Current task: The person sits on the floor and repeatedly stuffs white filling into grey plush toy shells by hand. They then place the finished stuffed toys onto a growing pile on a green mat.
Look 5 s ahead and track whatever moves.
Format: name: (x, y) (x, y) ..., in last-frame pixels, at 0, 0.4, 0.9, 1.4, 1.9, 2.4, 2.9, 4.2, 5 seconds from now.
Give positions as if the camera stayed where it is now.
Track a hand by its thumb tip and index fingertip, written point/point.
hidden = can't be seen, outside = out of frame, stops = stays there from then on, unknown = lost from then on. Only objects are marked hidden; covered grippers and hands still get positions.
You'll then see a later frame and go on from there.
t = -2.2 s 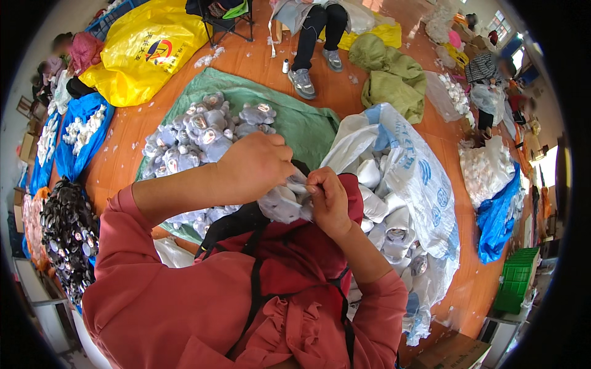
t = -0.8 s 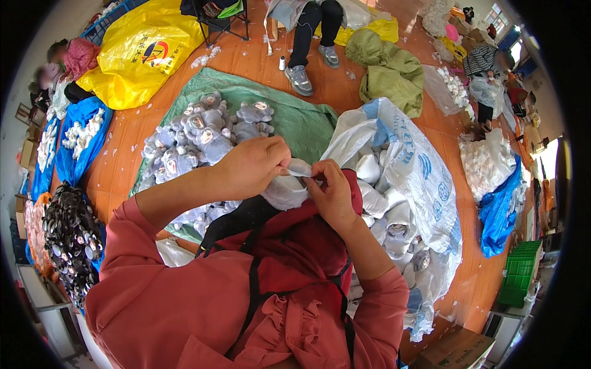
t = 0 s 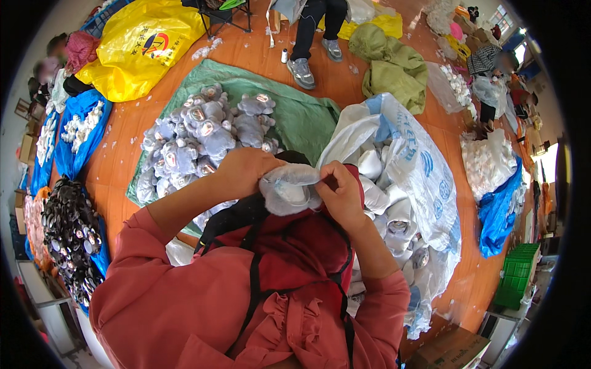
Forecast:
grey plush toy shell: (290, 188) (279, 168) (292, 194) (293, 195) (282, 166) (215, 130) (211, 136) (214, 131) (214, 131)
left hand: (268, 184)/(283, 164) (273, 174)/(276, 157) (289, 200)/(289, 177) (289, 185)/(294, 173) (269, 147)/(274, 144) (191, 133)/(204, 132) (221, 145)/(199, 138) (176, 191)/(182, 196) (203, 164)/(196, 151)
right hand: (316, 183)/(321, 177) (320, 181)/(325, 154) (307, 190)/(303, 171) (310, 191)/(312, 177) (305, 183)/(305, 172) (340, 158)/(340, 150) (366, 190)/(370, 186) (373, 216)/(375, 214) (359, 244)/(371, 253)

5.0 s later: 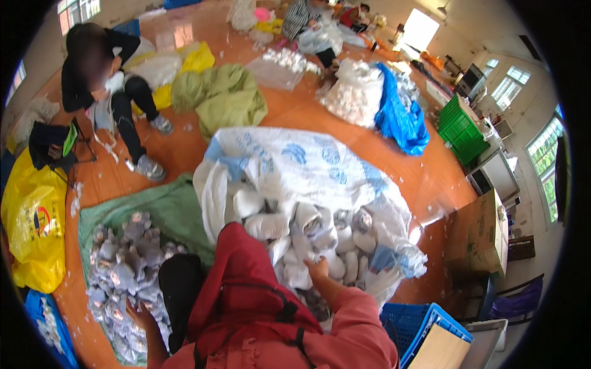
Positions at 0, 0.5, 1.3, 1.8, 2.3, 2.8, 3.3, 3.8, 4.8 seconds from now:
grey plush toy shell: (303, 251) (300, 262) (221, 271) (177, 280) (202, 285) (211, 299) (225, 289) (216, 300) (220, 313)
left hand: (139, 302)/(125, 296) (144, 291)/(133, 279) (222, 303)/(184, 257) (182, 291)/(170, 274) (199, 297)/(183, 274) (204, 309)/(191, 272) (217, 294)/(198, 280) (214, 307)/(207, 290) (219, 311)/(202, 296)
right hand: (303, 262)/(321, 258) (308, 262)/(315, 263) (236, 285)/(225, 273) (221, 278)/(211, 246) (208, 291)/(200, 260) (211, 280)/(202, 256) (203, 287)/(199, 274) (202, 299)/(196, 281) (213, 302)/(210, 292)

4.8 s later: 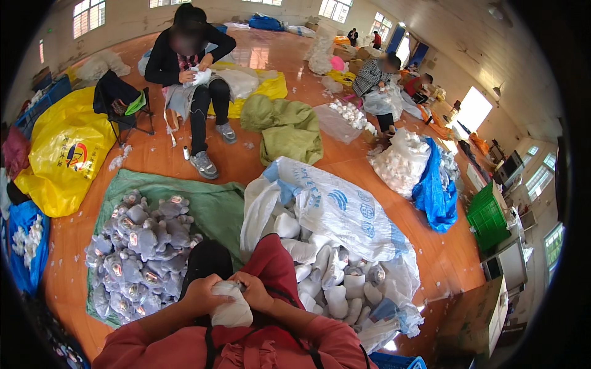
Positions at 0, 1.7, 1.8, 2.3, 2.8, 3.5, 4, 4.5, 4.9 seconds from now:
grey plush toy shell: (231, 304) (225, 276) (226, 271) (230, 274) (236, 281) (225, 270) (227, 269) (229, 264) (223, 259)
left hand: (233, 300)/(221, 284) (226, 282)/(225, 247) (227, 277)/(223, 245) (245, 300)/(251, 276) (240, 296)/(250, 273) (220, 267)/(220, 251) (226, 269)/(227, 255) (227, 273)/(232, 251) (224, 266)/(217, 248)
right hand: (229, 293)/(229, 284) (251, 282)/(243, 271) (251, 280)/(246, 268) (243, 290)/(237, 272) (253, 284)/(247, 252) (226, 271)/(227, 255) (233, 269)/(229, 253) (236, 253)/(233, 243) (231, 255)/(229, 246)

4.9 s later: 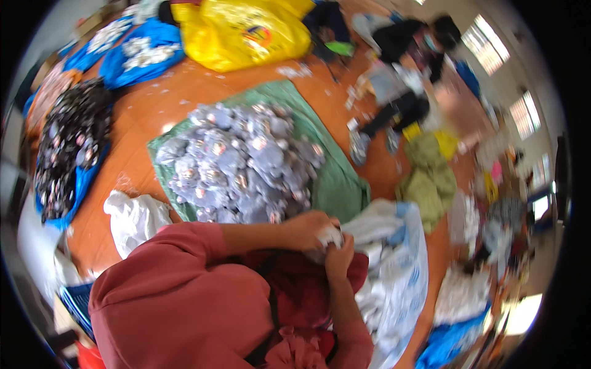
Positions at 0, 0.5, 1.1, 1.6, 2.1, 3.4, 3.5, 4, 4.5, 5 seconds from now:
grey plush toy shell: (326, 240) (325, 237) (325, 235) (322, 233) (319, 236) (319, 246) (319, 246) (325, 252) (317, 253) (335, 252)
left hand: (324, 247)/(334, 231) (325, 223)/(330, 215) (319, 230)/(323, 218) (319, 227)/(323, 219) (314, 227)/(319, 224) (315, 239)/(323, 236) (316, 241)/(323, 241) (315, 235)/(320, 235) (319, 226)/(326, 226) (331, 235)/(344, 232)
right hand: (332, 242)/(337, 235) (318, 249)/(332, 238) (318, 250)/(330, 243) (325, 251)/(331, 250) (316, 258)/(323, 256) (334, 249)/(336, 250) (337, 249)/(337, 252) (357, 254)/(349, 255) (342, 248)/(338, 248) (332, 256)/(346, 249)

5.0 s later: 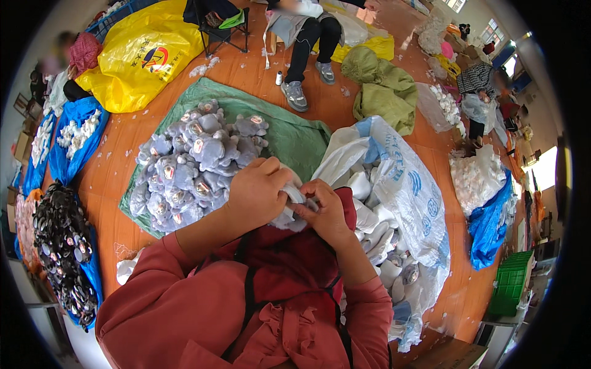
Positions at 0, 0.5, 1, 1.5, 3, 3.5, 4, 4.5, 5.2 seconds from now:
grey plush toy shell: (292, 203) (297, 225) (293, 218) (291, 211) (279, 193) (281, 190) (280, 191) (261, 180) (187, 155)
left hand: (276, 189)/(285, 180) (285, 198)/(289, 189) (282, 189)/(288, 177) (282, 206)/(293, 187) (264, 176)/(271, 177) (268, 177)/(274, 175) (290, 196)/(289, 185) (275, 178)/(275, 174) (208, 167)/(189, 158)
right hand: (296, 208)/(303, 194) (308, 201)/(315, 193) (310, 203)/(315, 191) (313, 198)/(316, 187) (316, 192)/(312, 195) (304, 201)/(301, 194) (298, 206)/(301, 195) (304, 205)/(301, 204) (398, 222)/(396, 224)

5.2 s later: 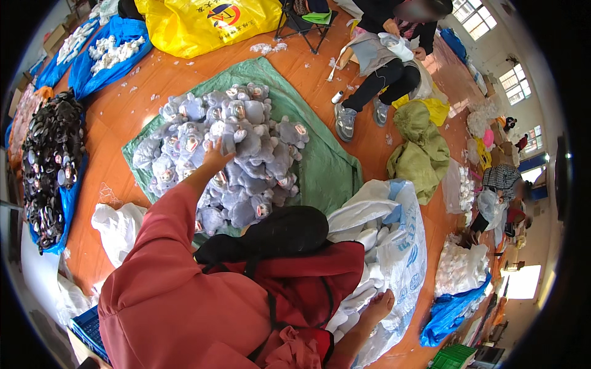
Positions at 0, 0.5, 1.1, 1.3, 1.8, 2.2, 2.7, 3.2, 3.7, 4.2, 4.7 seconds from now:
grey plush toy shell: (221, 138) (245, 141) (204, 154) stops
inside-out white plush shell: hidden hidden (348, 300) (350, 299) (358, 301) (353, 267) (299, 284) (297, 278) (328, 283) (305, 264) (291, 254)
left hand: (233, 155)/(217, 135) (252, 168)/(242, 149) (225, 177)/(220, 154) (221, 178)/(219, 154) (263, 174)/(266, 151) (332, 233)/(338, 231) (318, 281)/(327, 270) (313, 277)/(315, 266) (316, 294)/(323, 267) (311, 259)/(319, 244) (302, 253)/(312, 250)
right hand: (388, 290)/(385, 291) (364, 300)/(361, 301) (324, 301)/(325, 310) (332, 300)/(336, 312) (352, 311)/(346, 308) (359, 301)/(361, 287) (323, 291)/(341, 280) (316, 271)/(334, 264) (309, 267)/(333, 254) (329, 282)/(322, 247) (298, 254)/(305, 245)

